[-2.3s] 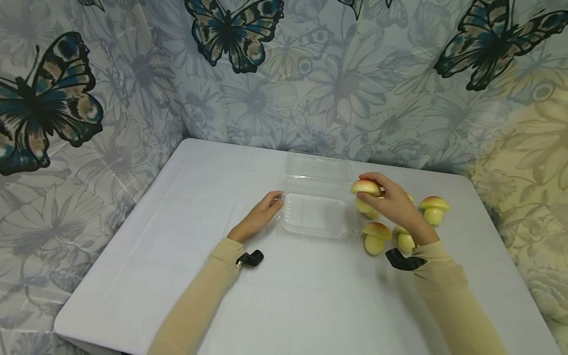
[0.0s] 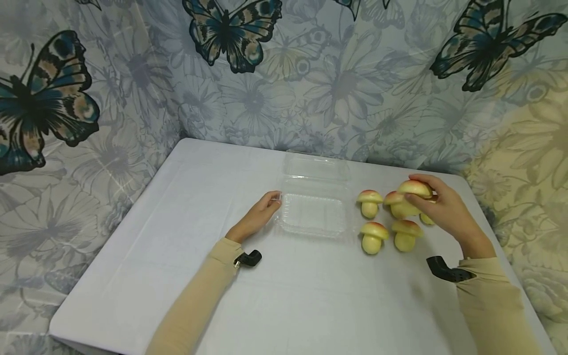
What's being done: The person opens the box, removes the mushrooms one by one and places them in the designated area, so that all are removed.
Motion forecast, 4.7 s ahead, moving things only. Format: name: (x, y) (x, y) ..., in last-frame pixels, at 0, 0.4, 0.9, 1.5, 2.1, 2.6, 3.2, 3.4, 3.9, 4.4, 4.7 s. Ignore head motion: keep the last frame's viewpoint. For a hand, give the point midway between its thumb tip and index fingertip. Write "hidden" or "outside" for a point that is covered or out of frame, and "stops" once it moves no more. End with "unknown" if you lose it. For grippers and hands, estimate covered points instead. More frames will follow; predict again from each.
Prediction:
yellow toy mushroom with reddish cap: (413, 195) (423, 197) (433, 200) (439, 204) (445, 211) (446, 217) (447, 225) (447, 227) (443, 231) (441, 233) (439, 235)
right hand: (418, 185) (428, 188) (436, 190) (443, 194) (449, 202) (451, 207) (452, 214) (452, 216) (448, 220) (446, 224) (445, 225)

